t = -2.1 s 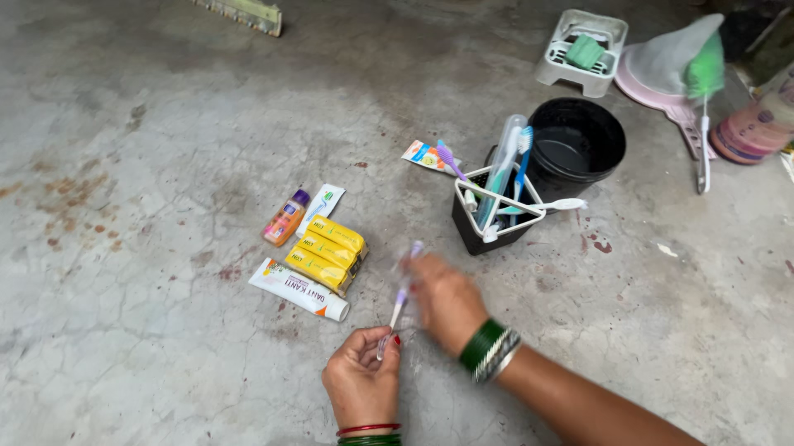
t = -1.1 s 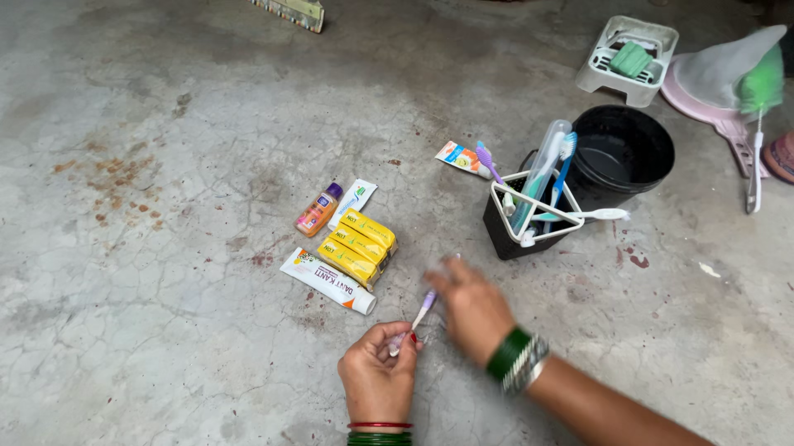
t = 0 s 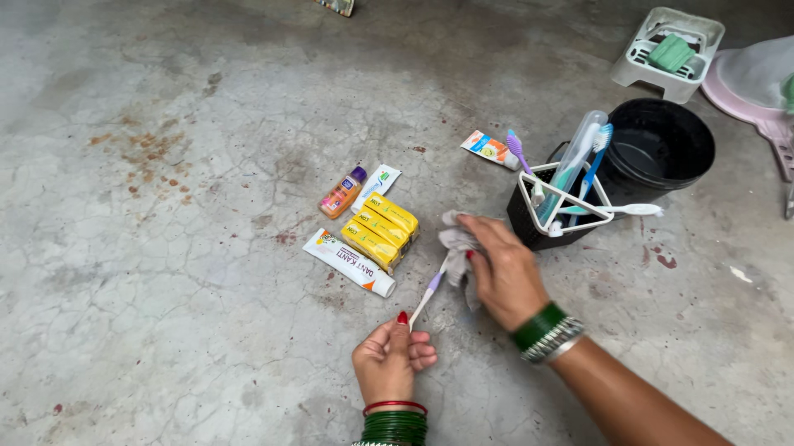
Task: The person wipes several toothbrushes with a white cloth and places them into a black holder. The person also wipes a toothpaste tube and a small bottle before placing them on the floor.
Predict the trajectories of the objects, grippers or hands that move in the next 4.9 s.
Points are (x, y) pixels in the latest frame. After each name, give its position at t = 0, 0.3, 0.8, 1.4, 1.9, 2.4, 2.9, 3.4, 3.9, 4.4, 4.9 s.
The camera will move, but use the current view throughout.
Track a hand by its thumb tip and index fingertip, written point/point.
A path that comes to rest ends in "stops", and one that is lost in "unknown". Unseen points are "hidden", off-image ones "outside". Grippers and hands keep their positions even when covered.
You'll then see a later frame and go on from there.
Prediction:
white and lilac toothbrush: (432, 286) (435, 277) (426, 276) (422, 289) (421, 298) (414, 292) (402, 285) (396, 274) (350, 314) (313, 352) (301, 342)
white cloth: (460, 254) (408, 300) (418, 282) (431, 264) (423, 269) (409, 279) (399, 271) (375, 285) (337, 304) (312, 351) (319, 325)
left hand: (401, 319)/(413, 323) (400, 319)/(417, 326) (405, 320)/(419, 312) (403, 331)/(416, 320) (404, 333)/(418, 322) (399, 331)/(412, 319) (386, 318)/(400, 309) (371, 318)/(389, 315) (326, 337)/(343, 329) (277, 362)/(300, 362) (262, 372)/(288, 370)
right hand: (476, 257)/(459, 225) (435, 317)/(414, 297) (437, 296)/(419, 280) (441, 268)/(426, 251) (432, 272)/(422, 256) (425, 281)/(412, 265) (412, 273)/(398, 261) (388, 294)/(374, 280) (350, 310)/(333, 298) (324, 352)/(301, 337) (322, 337)/(304, 319)

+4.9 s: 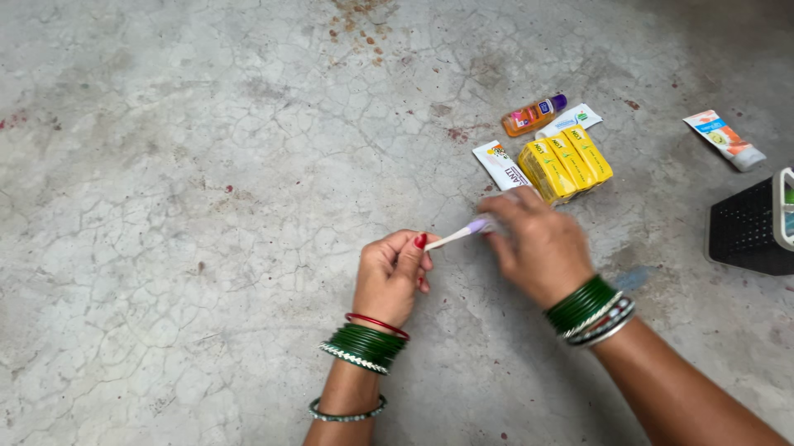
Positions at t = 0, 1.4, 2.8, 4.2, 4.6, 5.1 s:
white and lilac toothbrush: (469, 230) (520, 243) (582, 246) (604, 258) stops
white cloth: (493, 223) (559, 233) (635, 217) (665, 248) (692, 243) (706, 246)
left hand: (425, 239)/(444, 250) (494, 255)/(501, 265) (562, 248)/(576, 263) (591, 260)/(599, 257) (580, 253)/(591, 258) (581, 256)/(591, 262)
right hand: (489, 236)/(482, 211) (559, 247)/(553, 227) (622, 243)/(610, 223) (651, 259)/(653, 241) (665, 259)/(662, 247) (688, 261)/(694, 251)

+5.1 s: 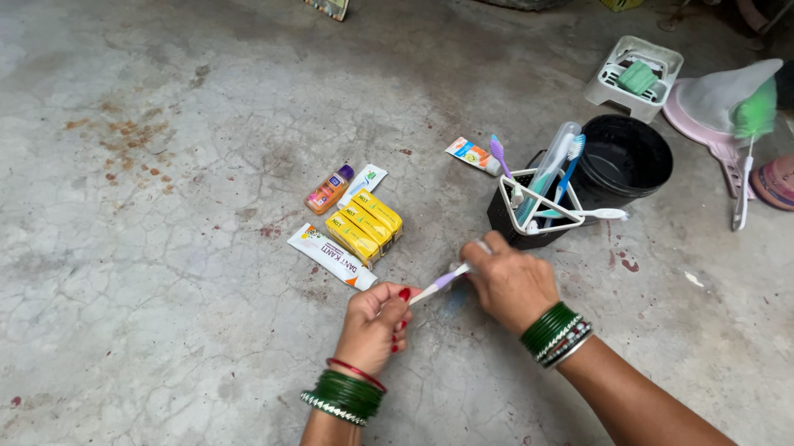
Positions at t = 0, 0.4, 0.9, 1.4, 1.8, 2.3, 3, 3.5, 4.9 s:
white and lilac toothbrush: (440, 282) (423, 235) (531, 191) (545, 170) (556, 173) (569, 176) stops
white cloth: (478, 254) (496, 275) (528, 284) (527, 297) (511, 323) (465, 258) (476, 255) (476, 259) (596, 255)
black toothbrush holder with white rim: (532, 211) (532, 211) (532, 211) (532, 211) (532, 211) (532, 211) (532, 211) (532, 211) (564, 199)
left hand: (404, 299)/(415, 299) (387, 257)/(397, 253) (513, 179)/(518, 178) (546, 163)/(554, 141) (576, 178)/(571, 127) (430, 236)/(421, 188) (465, 195)/(469, 146) (469, 156)/(476, 145) (584, 219)/(483, 151)
right hand: (472, 270)/(473, 261) (499, 269)/(499, 259) (524, 273)/(525, 259) (515, 279)/(515, 258) (510, 287)/(505, 272) (461, 269)/(467, 231) (473, 245)/(487, 209) (469, 249)/(481, 212) (612, 215)/(608, 204)

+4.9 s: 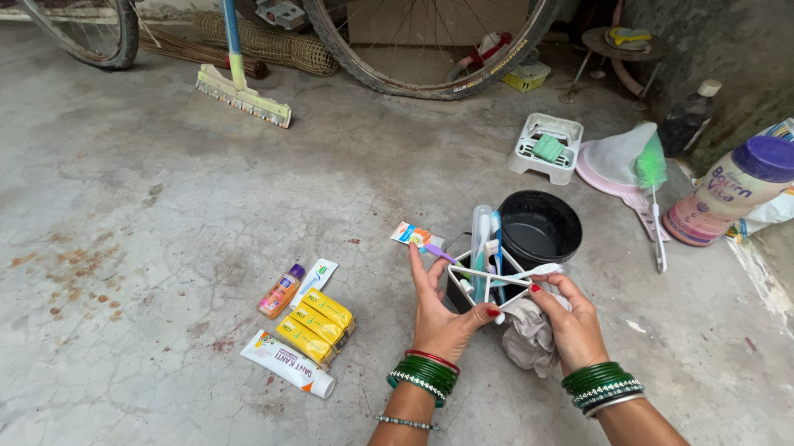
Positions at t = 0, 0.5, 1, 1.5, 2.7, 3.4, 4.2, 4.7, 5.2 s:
white cloth: (531, 332) (533, 319) (529, 297) (517, 301) (520, 300) (532, 301) (508, 335) (528, 333) (526, 341)
left hand: (500, 311)/(407, 245) (453, 259)/(452, 247) (463, 236)/(481, 261) (457, 238)/(479, 252) (446, 245)/(435, 230) (488, 329)/(433, 276) (432, 286)/(437, 252) (462, 309)/(433, 283) (492, 333)/(440, 275)
right hand: (537, 291)/(532, 280) (536, 287)/(536, 281) (529, 278)/(529, 263) (520, 287)/(513, 255) (522, 288)/(506, 258) (532, 292)/(575, 233) (511, 317)/(513, 304) (532, 308)/(538, 288) (524, 314)/(527, 295)

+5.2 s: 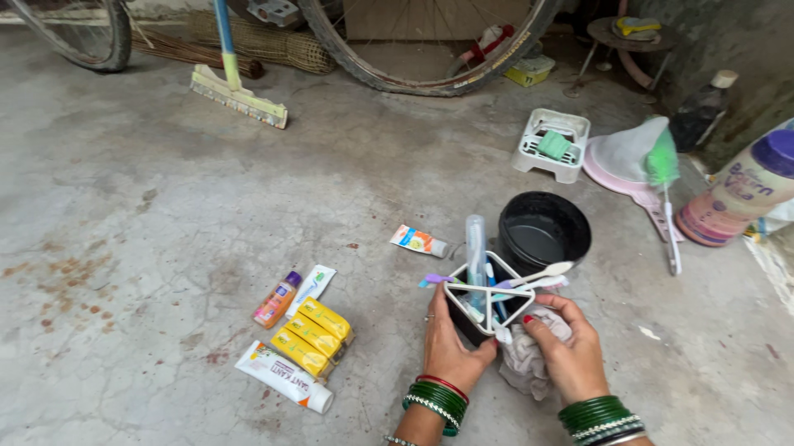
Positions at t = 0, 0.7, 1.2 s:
white cloth: (531, 351) (513, 348) (507, 367)
small orange, blue and white tube: (419, 242) (403, 235) hidden
left hand: (494, 342)/(439, 281) (429, 264)/(429, 235) (417, 275)/(419, 272)
right hand: (528, 322)/(532, 301) (516, 316)/(520, 296) (516, 334)/(522, 318)

